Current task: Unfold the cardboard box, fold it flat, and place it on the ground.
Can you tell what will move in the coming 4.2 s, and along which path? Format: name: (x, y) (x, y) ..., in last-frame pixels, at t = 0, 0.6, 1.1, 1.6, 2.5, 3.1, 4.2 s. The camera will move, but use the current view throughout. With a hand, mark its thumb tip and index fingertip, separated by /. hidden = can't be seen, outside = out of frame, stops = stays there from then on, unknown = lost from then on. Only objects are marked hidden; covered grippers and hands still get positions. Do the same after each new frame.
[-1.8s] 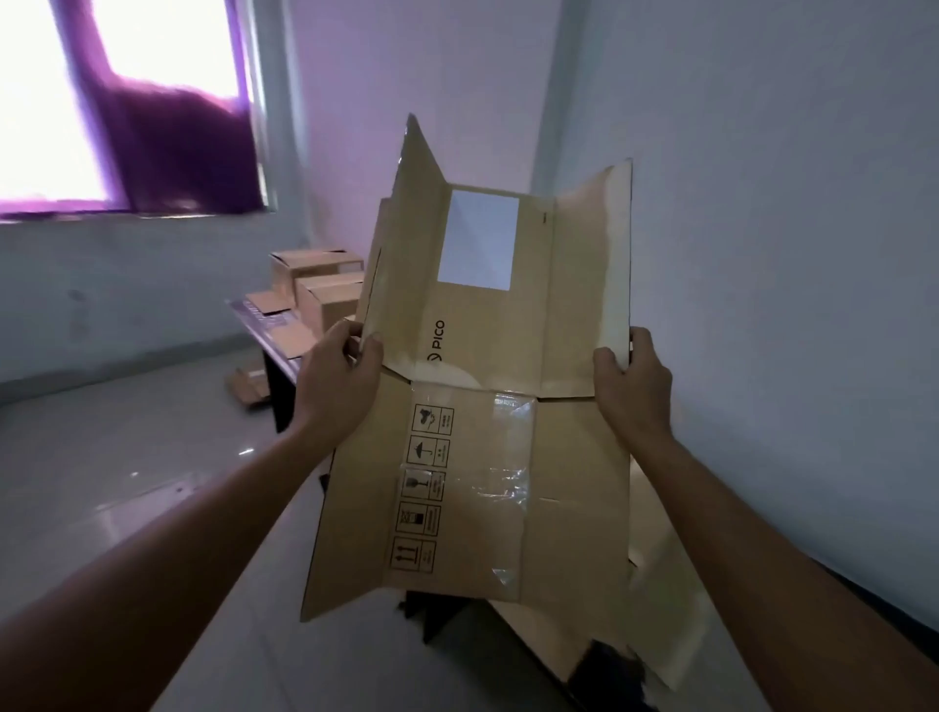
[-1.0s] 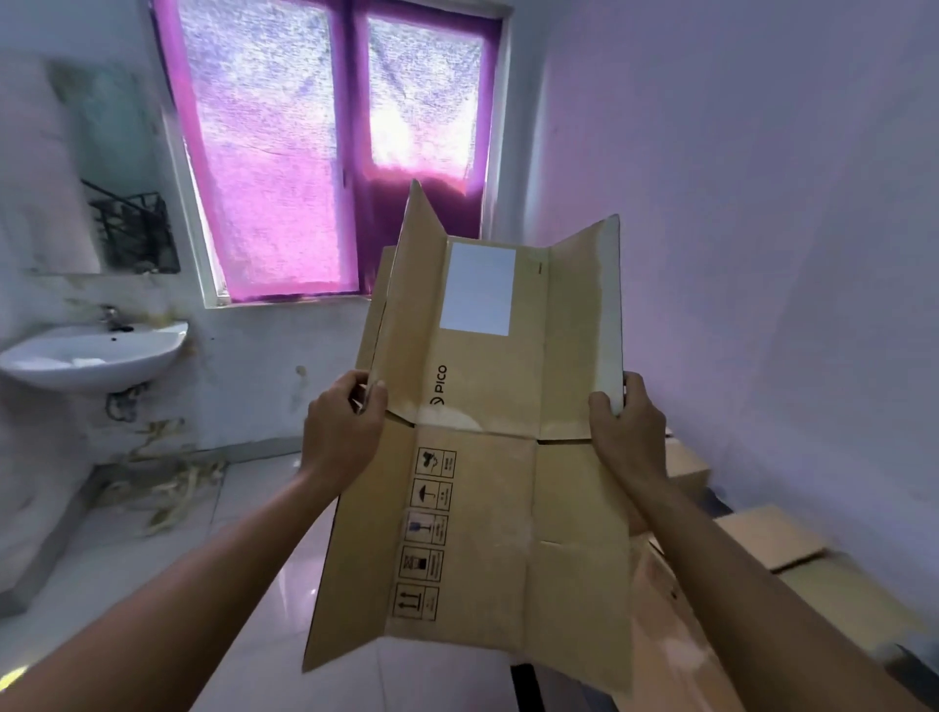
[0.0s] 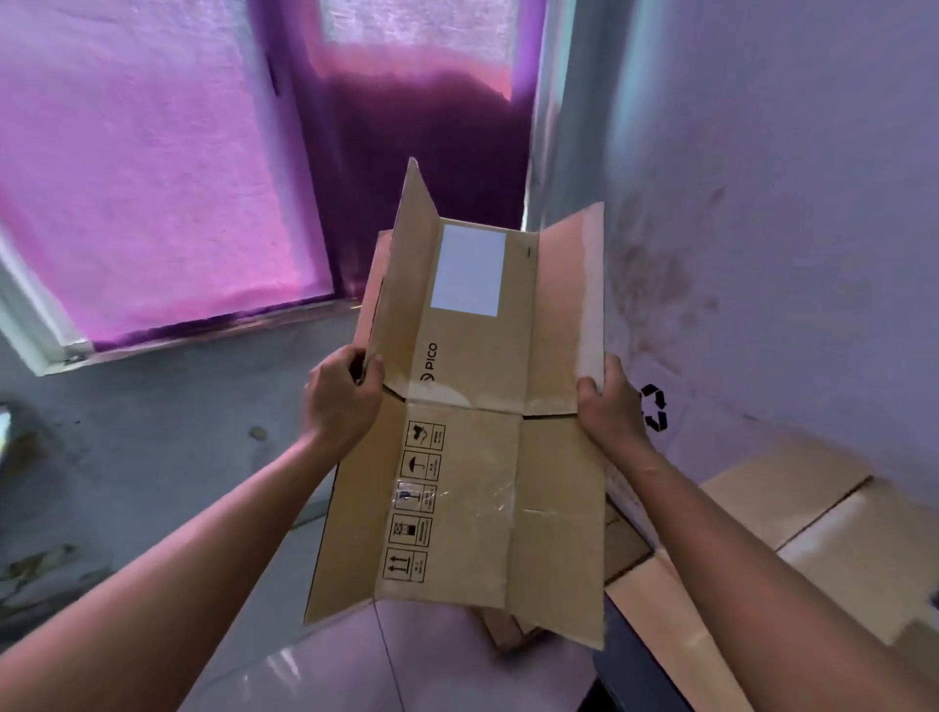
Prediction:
brown PICO cardboard box: (464, 411) (535, 387) (550, 462) (547, 529) (560, 510) (560, 510) hidden
left hand: (383, 352)/(386, 360) (495, 354)/(499, 361) (518, 429)/(522, 437) (522, 491)/(523, 494) (536, 451)/(538, 453) (668, 324)/(686, 321) unknown
right hand: (588, 378)/(586, 375) (612, 415)/(619, 410) (605, 517)/(612, 521) (591, 584)/(599, 582) (587, 502)/(593, 513) (699, 346)/(724, 351) unknown

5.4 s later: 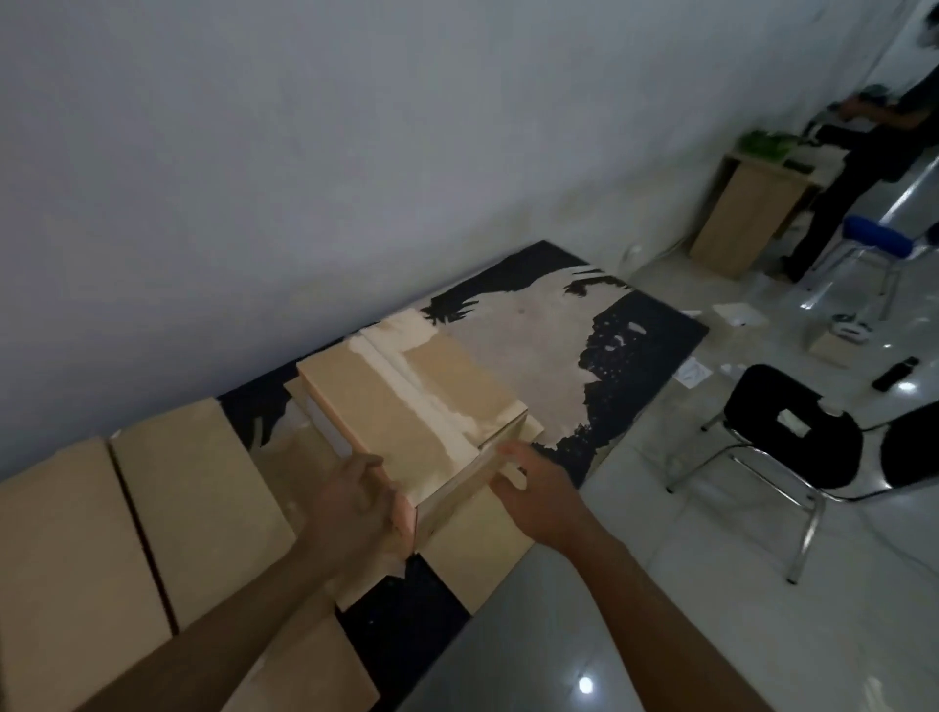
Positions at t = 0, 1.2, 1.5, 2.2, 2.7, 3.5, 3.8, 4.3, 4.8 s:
brown PICO cardboard box with torn tape marks: (414, 426) (451, 388) (439, 403) (440, 403) (452, 399) (450, 414) (447, 414) (443, 405) (437, 412)
left hand: (400, 480)/(386, 460) (426, 440)/(432, 464) (400, 492)/(364, 532) (441, 431)/(408, 427) (416, 426)/(401, 439) (493, 458)/(393, 437) stops
right hand: (493, 467)/(493, 441) (561, 353)/(544, 374) (551, 377)/(570, 364) (481, 380)/(472, 375) (533, 349)/(519, 350) (458, 374)/(450, 371) (451, 365)/(444, 360) (442, 333)/(426, 295) (421, 334)/(404, 296)

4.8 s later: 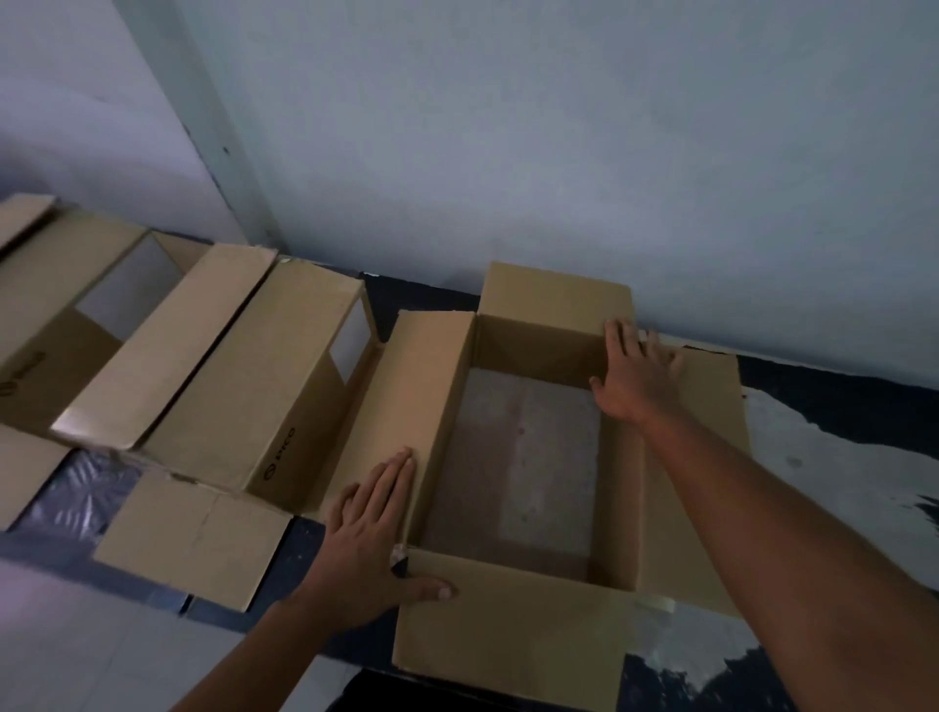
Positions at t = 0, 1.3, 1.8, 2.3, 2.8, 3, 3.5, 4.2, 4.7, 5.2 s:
brown PICO cardboard box with torn tape marks: (521, 470) (527, 493) (516, 487) (541, 518) (505, 511) (487, 507) (468, 493) (442, 508) (534, 509) (722, 527)
left hand: (458, 590)/(404, 452) (404, 544)/(286, 494) (386, 544)/(399, 558) (440, 541)/(473, 489) (472, 531)/(475, 484) (457, 523)/(453, 463) (476, 505)/(477, 445) (489, 490)/(494, 426) (541, 506)/(541, 459) (603, 506)/(561, 479)
right hand: (593, 379)/(615, 323) (654, 601)/(632, 603) (605, 604)/(607, 589) outside/(626, 676) outside/(577, 656) (604, 647)/(560, 590) (502, 525)/(497, 494) (445, 419)/(491, 364) (613, 415)/(627, 391) (912, 484)/(908, 462)

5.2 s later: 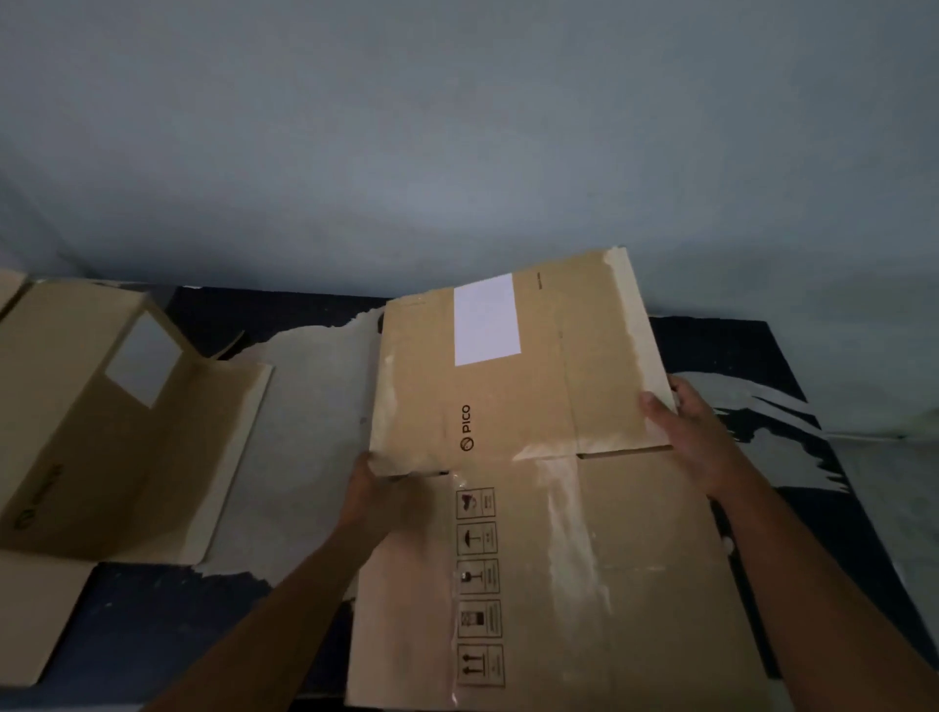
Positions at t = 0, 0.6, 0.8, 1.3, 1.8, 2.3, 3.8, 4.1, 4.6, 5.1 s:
brown PICO cardboard box with torn tape marks: (521, 467) (558, 508) (557, 509) (473, 478) outside hidden outside outside outside outside
left hand: (422, 474)/(389, 457) (454, 480)/(423, 481) (440, 475)/(431, 483) (363, 433)/(368, 443) unknown
right hand: (648, 395)/(651, 377) (662, 467)/(672, 457) (663, 466)/(673, 457) (584, 412)/(590, 399) outside unknown

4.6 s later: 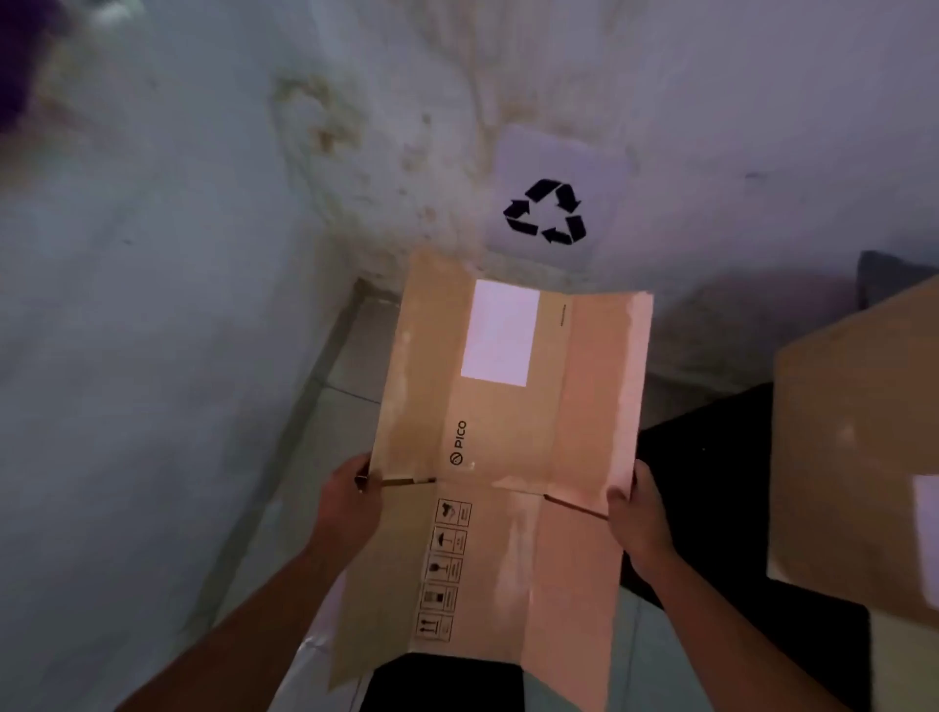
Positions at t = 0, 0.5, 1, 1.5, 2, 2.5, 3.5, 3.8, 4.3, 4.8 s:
brown PICO cardboard box with torn tape marks: (491, 489) (484, 467) (484, 430) (490, 433) (490, 433) (490, 433) hidden hidden hidden hidden
left hand: (377, 469)/(386, 461) (407, 442)/(411, 437) (418, 412)/(413, 404) (444, 437)/(438, 424) (576, 345)/(571, 333) unknown
right hand: (612, 496)/(615, 471) (566, 477)/(571, 461) (558, 437)/(557, 427) (556, 456)/(564, 450) (681, 360)/(674, 359) unknown

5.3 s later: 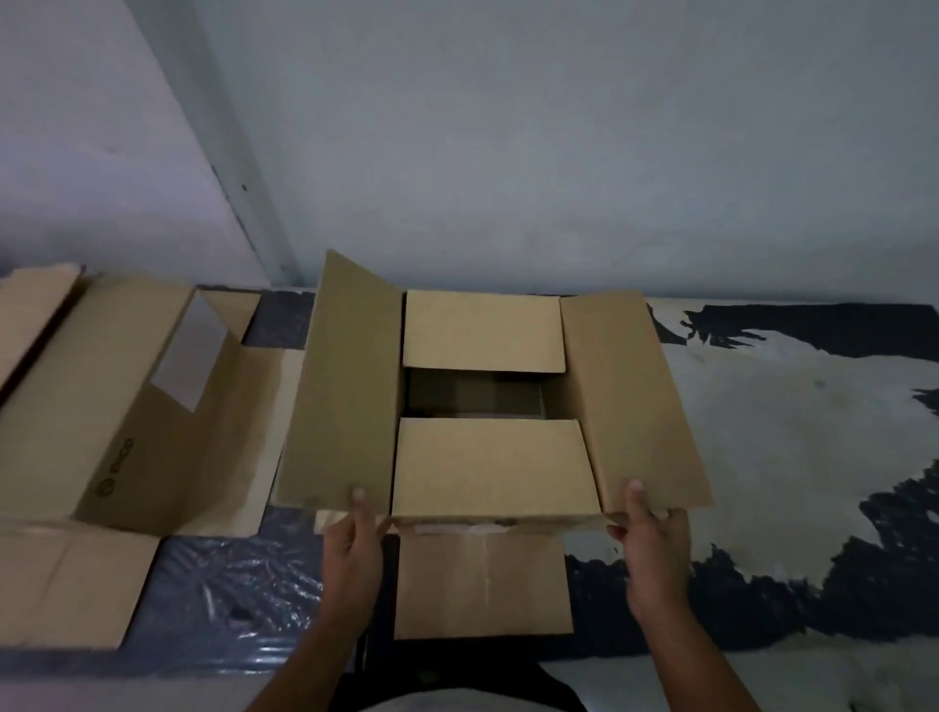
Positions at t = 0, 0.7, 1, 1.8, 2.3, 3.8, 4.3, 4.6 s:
brown PICO cardboard box with shipping label: (484, 411) (485, 409) (484, 411) (480, 429) (482, 443) (480, 414) (485, 416) (495, 435)
left hand: (367, 484)/(388, 531) (367, 489)/(363, 422) (408, 453)/(405, 430) (403, 474)/(381, 419) (419, 537)/(376, 418) (424, 519)/(373, 413) (406, 512)/(370, 455) (404, 519)/(319, 464)
right hand: (635, 484)/(645, 485) (599, 470)/(582, 404) (542, 431)/(559, 416) (604, 475)/(570, 484) (552, 509)/(563, 460) (514, 343)/(530, 279) (571, 419)/(581, 373) (605, 487)/(678, 456)

